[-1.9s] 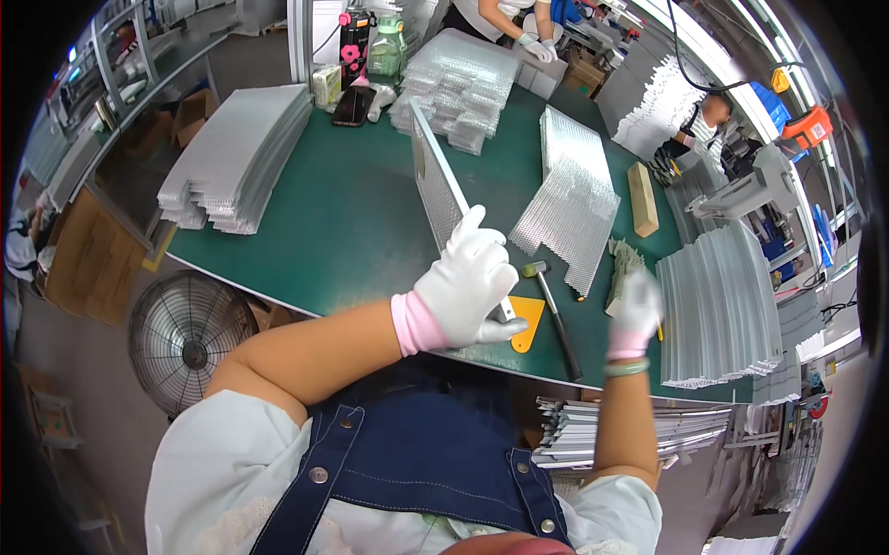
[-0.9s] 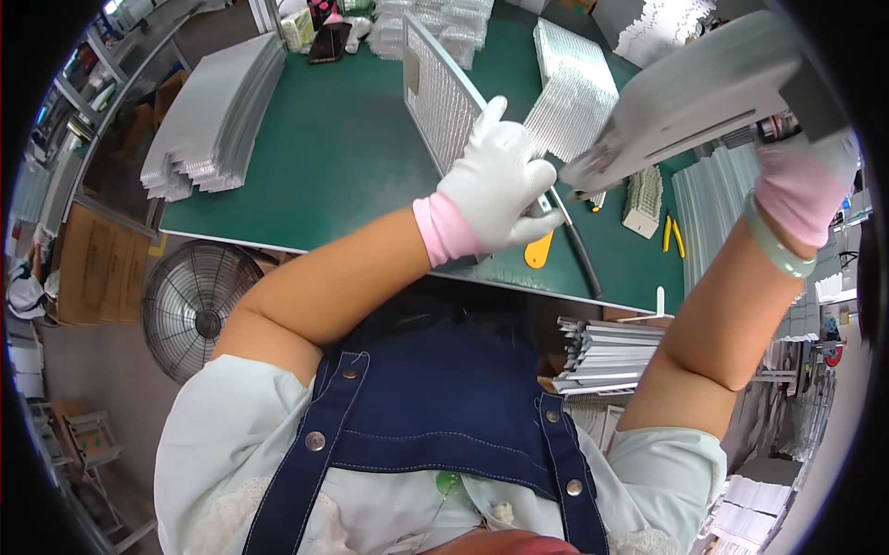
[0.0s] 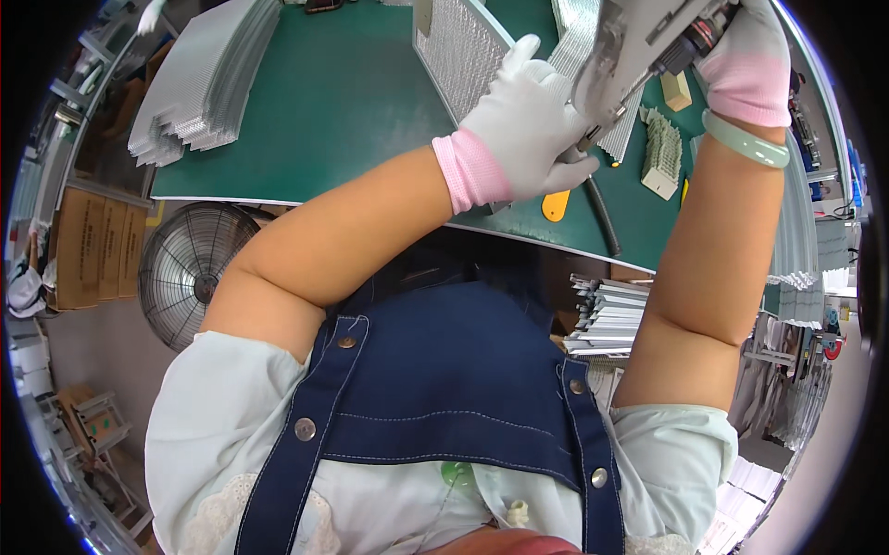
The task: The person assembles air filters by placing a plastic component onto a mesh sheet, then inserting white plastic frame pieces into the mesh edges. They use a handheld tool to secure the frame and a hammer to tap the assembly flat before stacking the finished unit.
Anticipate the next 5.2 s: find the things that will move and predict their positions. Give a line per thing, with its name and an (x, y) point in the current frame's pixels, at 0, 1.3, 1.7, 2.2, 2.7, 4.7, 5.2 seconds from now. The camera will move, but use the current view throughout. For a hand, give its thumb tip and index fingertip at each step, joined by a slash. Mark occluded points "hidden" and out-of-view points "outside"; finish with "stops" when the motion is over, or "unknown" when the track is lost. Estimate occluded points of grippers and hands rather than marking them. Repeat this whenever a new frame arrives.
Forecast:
framed metal mesh filter: (469, 72) (432, 174) (518, 142) (519, 305) (523, 304) (542, 230) (539, 228)
gray and orange power screwdriver: (650, 39) (740, 121) (736, 128) (586, 93) (582, 101) hidden hidden
left hand: (583, 162)/(576, 125) (421, 89)/(410, 69) (503, 41)/(495, 21) (443, 303)/(460, 290) (459, 299)/(475, 287) (534, 188)/(522, 173) (534, 187)/(529, 169)

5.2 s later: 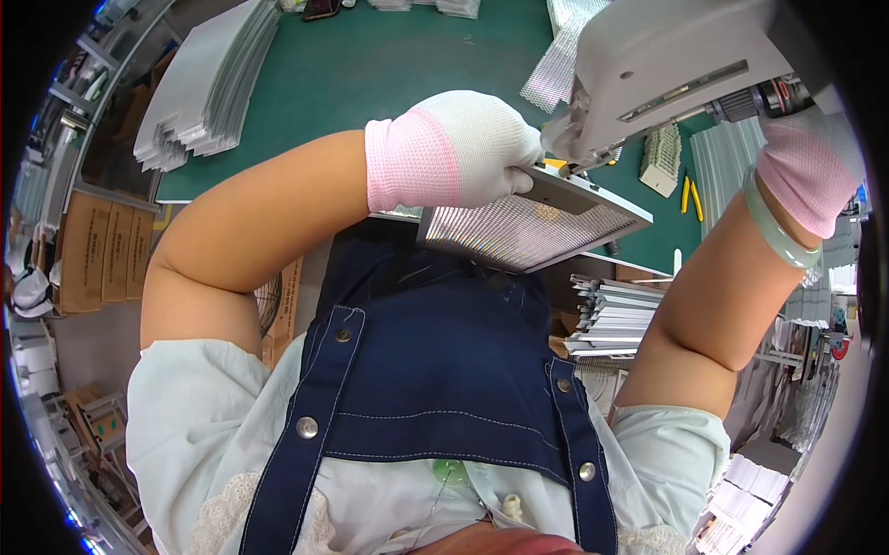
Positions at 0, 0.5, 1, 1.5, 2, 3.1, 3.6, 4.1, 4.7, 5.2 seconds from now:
framed metal mesh filter: (525, 225) (525, 229) (525, 235) (521, 232) (322, 154) (320, 103) (318, 107) (372, 151) (410, 166) (396, 141)
gray and orange power screwdriver: hidden (677, 69) (686, 85) (606, 72) (757, 47) (798, 89) stops
black-handled hammer: (576, 189) (576, 189) (576, 189) (576, 189) (576, 189) (517, 20) outside (521, 108) (528, 117) (528, 117)
yellow plastic scraper: (554, 164) (554, 164) (554, 164) (554, 164) (554, 164) (554, 164) (554, 164) (554, 164) (554, 164) (528, 179)
left hand: (518, 184)/(514, 166) (523, 190)/(509, 172) (532, 198)/(517, 176) (517, 190)/(507, 171) (156, 197)/(163, 161) (265, 185)/(257, 163) (268, 201)/(262, 173) (416, 285)/(424, 208) (363, 241)/(369, 242) (361, 184)/(341, 139)

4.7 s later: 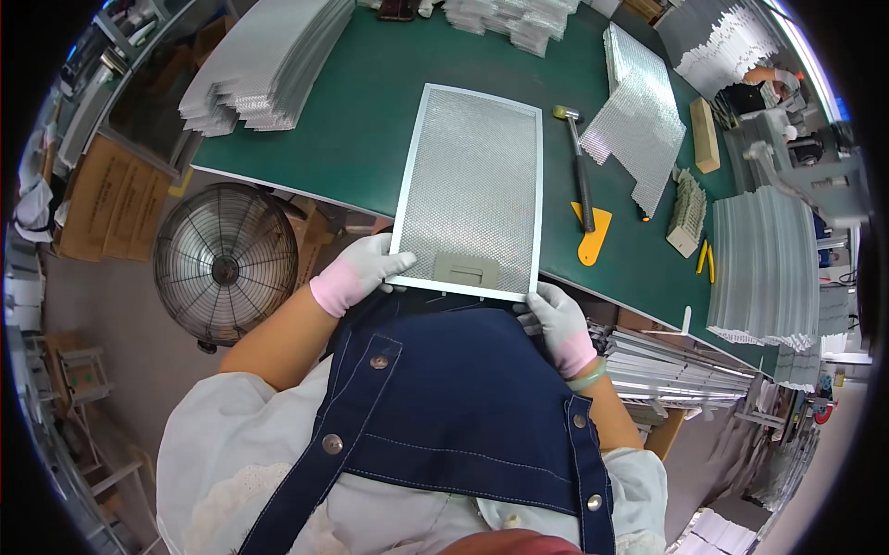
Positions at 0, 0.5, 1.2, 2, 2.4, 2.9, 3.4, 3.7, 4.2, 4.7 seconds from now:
framed metal mesh filter: (471, 190) (469, 164) (478, 160) (482, 157) (480, 154) (481, 157) (490, 164) (488, 163) (490, 177) (818, 379)
yellow plastic scraper: (593, 232) (592, 229) (642, 164) (494, 80) (490, 79) (490, 86) (633, 187) (616, 210) (616, 230) (616, 230)
left hand: (414, 254)/(416, 256) (426, 198)/(414, 148) (492, 127)/(473, 93) (494, 128)/(474, 100) (490, 127)/(470, 100) (490, 130)/(469, 103) (491, 121)/(466, 100) (485, 119)/(468, 97) (475, 276)/(480, 249) (467, 231)/(479, 199)
right hand: (531, 294)/(523, 287) (591, 226)/(609, 230) (623, 182)/(628, 170) (484, 86)/(512, 91) (483, 84)/(507, 84) (482, 90)/(505, 90) (619, 190)/(633, 177) (591, 208)/(597, 218) (496, 254)/(483, 259) (772, 451)/(774, 437)

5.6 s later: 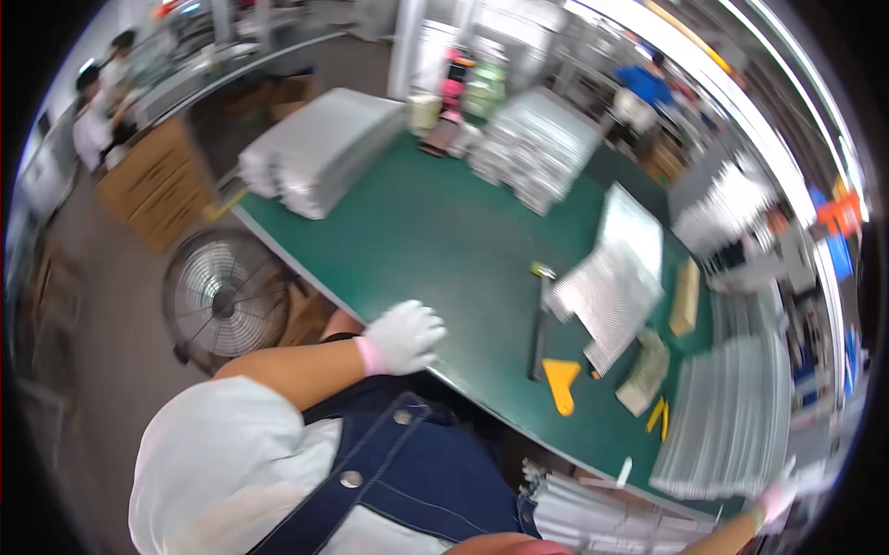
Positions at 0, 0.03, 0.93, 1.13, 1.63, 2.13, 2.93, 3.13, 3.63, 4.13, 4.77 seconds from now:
notched metal mesh sheet: (322, 136) (322, 136) (322, 136) (322, 136) (314, 144) (394, 158) (472, 299) stops
notched metal mesh sheet: (607, 298) (607, 298) (607, 298) (607, 298) (607, 298) (607, 298) (608, 314) (671, 245) (623, 252) (648, 264) (648, 264)
notched metal mesh sheet: (542, 136) (542, 136) (542, 136) (542, 136) (542, 136) (542, 136) (542, 136) (542, 136) (530, 125) (569, 70) (543, 91)
left hand: (429, 355)/(431, 336) (430, 355)/(432, 335) (253, 140)/(245, 124) (261, 174)/(254, 166) (253, 146)/(254, 143) (313, 212)/(313, 182) (426, 332)/(441, 299) (427, 328)/(441, 299) (500, 107)/(481, 107) (529, 49)/(528, 43) (509, 104)/(514, 91)
right hand: (790, 442)/(791, 455) (793, 438)/(800, 448) (509, 393)/(527, 374) (504, 384)/(524, 370) (502, 379)/(514, 373) (515, 373)/(531, 359) (615, 340)/(627, 342) (667, 298)/(674, 291) (584, 160)/(601, 158) (594, 122)/(599, 131) (600, 141)/(595, 150)

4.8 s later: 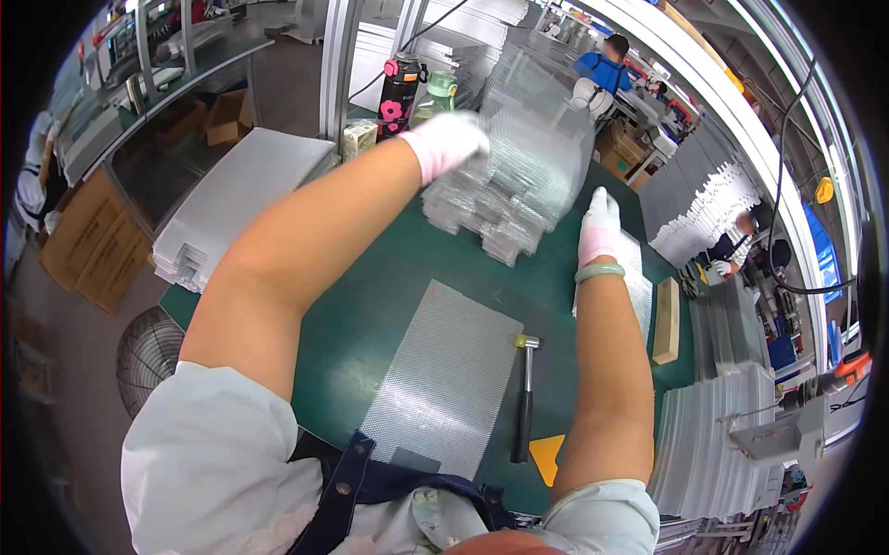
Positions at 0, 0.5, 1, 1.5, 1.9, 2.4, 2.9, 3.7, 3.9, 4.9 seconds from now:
notched metal mesh sheet: (535, 122) (544, 138) (532, 220) (470, 378) (453, 388) (452, 389) (443, 386) (435, 375) stops
left hand: (496, 152)/(501, 127) (515, 145)/(515, 139) (428, 268)/(441, 247) (401, 412)/(384, 370) (400, 411)/(383, 381) (397, 405)/(379, 380) (393, 405)/(373, 379) (383, 387)/(369, 357) (383, 390)/(392, 360) (378, 410)/(392, 369)
right hand: (603, 190)/(593, 194) (600, 195)/(574, 191) (628, 278)/(600, 246) (483, 443)/(532, 424) (469, 436)/(512, 421) (468, 434)/(512, 420) (464, 433)/(505, 420) (457, 419)/(499, 408) (457, 418)/(496, 395) (653, 343)/(660, 347)

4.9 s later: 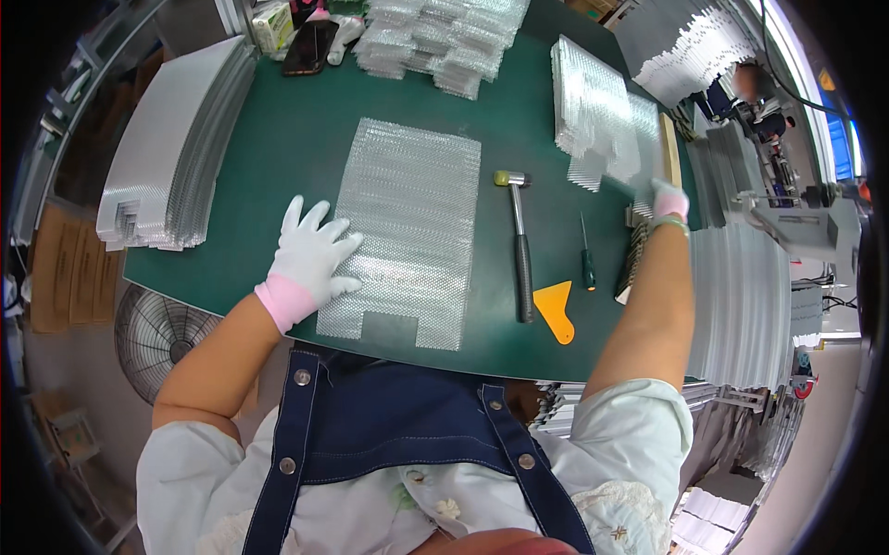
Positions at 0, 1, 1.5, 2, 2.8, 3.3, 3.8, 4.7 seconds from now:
notched metal mesh sheet: (406, 232) (406, 232) (406, 232) (427, 240) (426, 268) (423, 278) (418, 279) (423, 272)
notched metal mesh sheet: (620, 142) (408, 241) (403, 238) (425, 242) (430, 274) (421, 282) (417, 281) (424, 269)
notched metal mesh sheet: (406, 230) (406, 230) (406, 230) (427, 240) (426, 266) (423, 277) (418, 278) (423, 270)
gray plastic latch piece: hidden hidden hidden hidden hidden (627, 353) (421, 369) (407, 363)
left hand: (353, 288)/(356, 238) (362, 266)/(329, 223) (359, 264)/(333, 235) (389, 283)/(351, 258) (386, 376)/(379, 343) (376, 356)/(380, 361) (377, 349)/(383, 352) (384, 363)/(391, 366)
right hand: (651, 177)/(659, 182) (455, 293)/(483, 278) (449, 296)/(480, 281) (467, 301)/(503, 277) (582, 288)/(592, 271) (611, 338)/(624, 324) (437, 381)/(434, 371) (423, 369)/(418, 363)

